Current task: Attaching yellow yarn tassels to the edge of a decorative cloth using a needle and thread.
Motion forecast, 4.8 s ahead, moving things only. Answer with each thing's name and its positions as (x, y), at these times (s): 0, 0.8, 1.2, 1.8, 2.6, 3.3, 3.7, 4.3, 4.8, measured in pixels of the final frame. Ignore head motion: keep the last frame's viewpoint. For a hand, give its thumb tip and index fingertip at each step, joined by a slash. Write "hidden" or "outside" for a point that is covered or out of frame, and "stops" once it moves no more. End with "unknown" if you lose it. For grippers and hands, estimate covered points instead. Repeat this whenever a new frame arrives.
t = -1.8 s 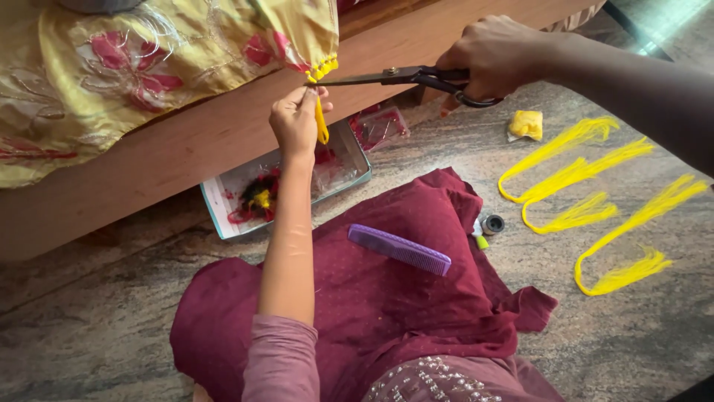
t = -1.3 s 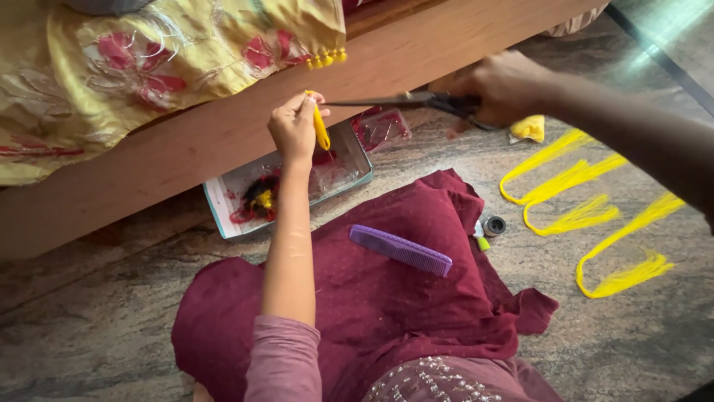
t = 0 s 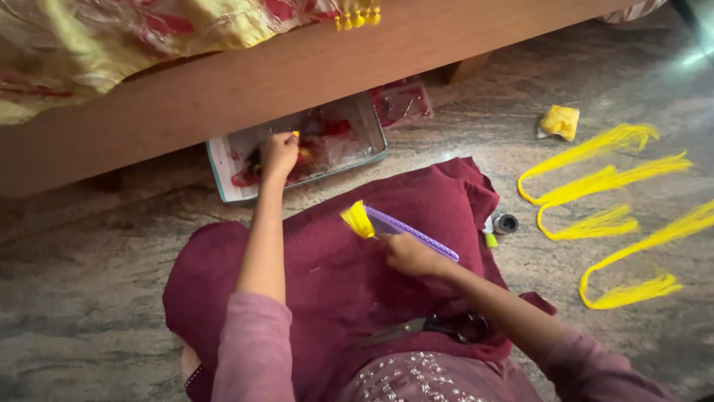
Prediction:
short folded yellow yarn bundle: (359, 221) (334, 277) stops
yellow floral cloth: (147, 17) (147, 17) (162, 15) (173, 25) (153, 34) (155, 34) (161, 36) stops
left hand: (296, 136)/(299, 139) (317, 41)/(325, 36) (326, 31)/(343, 27) (342, 53)/(352, 44) (339, 47)/(344, 46) (352, 53)/(361, 52) (353, 46)/(362, 41) (376, 41)/(385, 44) (381, 63)/(382, 56)
right hand: (391, 249)/(376, 236) (341, 331)/(336, 305) (435, 325)/(432, 317) (437, 324)/(429, 315) (375, 34)/(378, 36) (389, 24)/(390, 27) (395, 22)/(398, 27) (400, 31)/(400, 27) (402, 35)/(401, 22)

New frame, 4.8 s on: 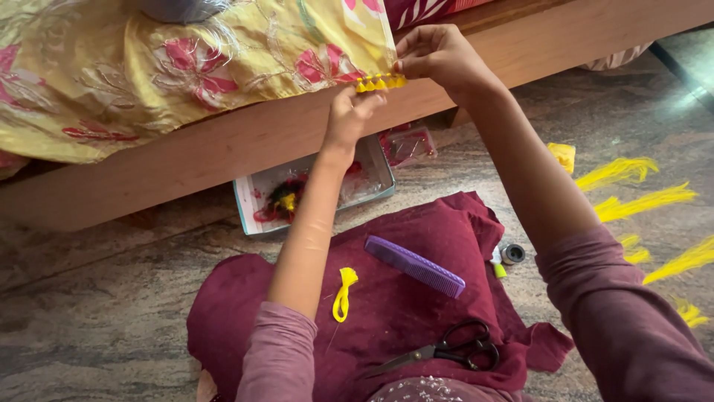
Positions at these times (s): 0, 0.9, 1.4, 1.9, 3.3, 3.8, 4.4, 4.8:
short folded yellow yarn bundle: (344, 294) (344, 294) (345, 293) (360, 259) (366, 122) (365, 126) (352, 142) (354, 143)
long sewing needle: (331, 338) (331, 338) (341, 351) hidden hidden hidden (343, 98) (342, 99)
left hand: (380, 92)/(381, 85) (308, 79)/(355, 67) (356, 103)/(358, 81) (340, 91)/(341, 98) (336, 91)/(341, 89) (336, 90)/(342, 88) (319, 88)/(340, 84) (331, 87)/(335, 95)
right hand: (399, 67)/(397, 56) (382, 209)/(377, 203) (350, 343)/(351, 341) (348, 238)/(346, 234) (357, 105)/(355, 99) (355, 106)/(354, 99) (349, 104)/(345, 103) (350, 108)/(348, 106)

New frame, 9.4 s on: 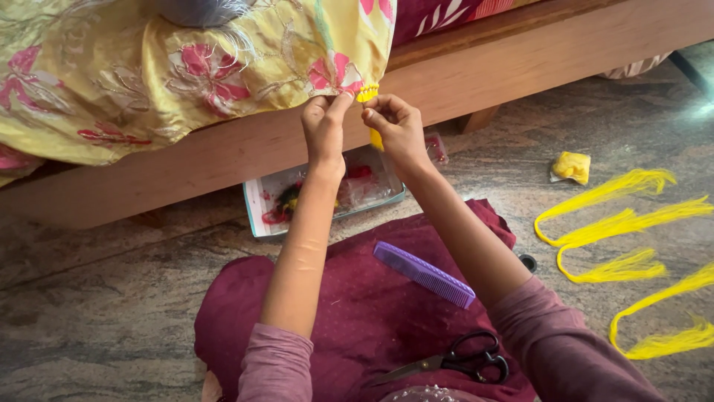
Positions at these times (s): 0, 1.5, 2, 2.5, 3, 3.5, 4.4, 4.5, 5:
short folded yellow yarn bundle: (376, 137) hidden hidden (371, 137) (372, 124) (374, 115) (372, 117) (371, 115) (364, 96)
long sewing needle: (363, 105) (366, 105) (364, 104) hidden hidden hidden hidden hidden (369, 30)
left hand: (345, 93)/(351, 90) (344, 96)/(343, 107) (346, 92)/(351, 96) (348, 93)/(355, 93) (349, 93)/(357, 92) (364, 93)/(358, 90) (358, 81)/(369, 77) (356, 82)/(367, 78) (347, 84)/(369, 77)
right hand: (365, 111)/(365, 108) (371, 111)/(369, 108) (367, 110)/(367, 107) (363, 107)/(361, 105) (381, 105)/(391, 97) (376, 54)/(384, 57) (358, 35)/(362, 31) (359, 33)/(364, 31) outside/(372, 5)

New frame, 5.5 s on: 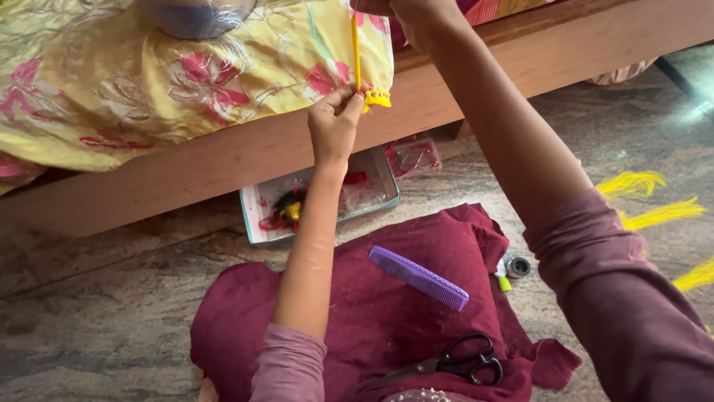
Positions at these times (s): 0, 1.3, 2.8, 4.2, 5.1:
purple comb: (418, 278) (418, 278) (418, 192) (432, 131) (417, 274)
short folded yellow yarn bundle: (357, 58) (348, 121) (352, 119) (349, 118) (353, 135)
long sewing needle: (355, 8) (357, 169) (368, 157) hidden (360, 182)
yellow floral cloth: (210, 86) (205, 82) (201, 74) (213, 87) (206, 85)
left hand: (357, 93)/(369, 87) (344, 107)/(331, 109) (340, 93)/(350, 96) (343, 99)/(345, 114) (350, 116)/(360, 116)
right hand: outside (353, 96)/(348, 96) (407, 190)/(404, 189) (397, 109)/(388, 114) (398, 207)/(390, 206)

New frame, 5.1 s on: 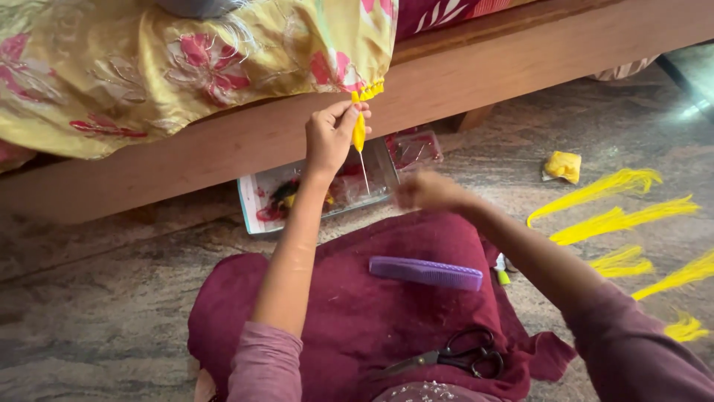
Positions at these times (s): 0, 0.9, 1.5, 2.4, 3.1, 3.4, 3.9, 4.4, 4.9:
short folded yellow yarn bundle: (358, 125) (364, 113) (366, 118) (363, 120) (356, 114) stops
long sewing needle: (365, 173) hidden hidden hidden hidden (354, 135) stops
yellow floral cloth: (211, 70) (212, 71) (214, 70) (230, 71) (231, 66) (221, 64) (214, 63) stops
thin silver thread: hidden hidden hidden (276, 37) hidden hidden hidden hidden (568, 313)
left hand: (356, 106)/(366, 106) (355, 93)/(359, 107) (365, 100)/(364, 97) (361, 100)/(356, 113) (359, 95)/(354, 105) (353, 90)/(350, 91) stops
right hand: (402, 199)/(394, 198) (367, 106)/(355, 114) (386, 105)/(384, 87) (286, 35)/(287, 41) (330, 84)/(332, 83) (408, 246)/(400, 230) (422, 300)/(422, 287) (498, 317)/(489, 319) (574, 224)/(562, 222)

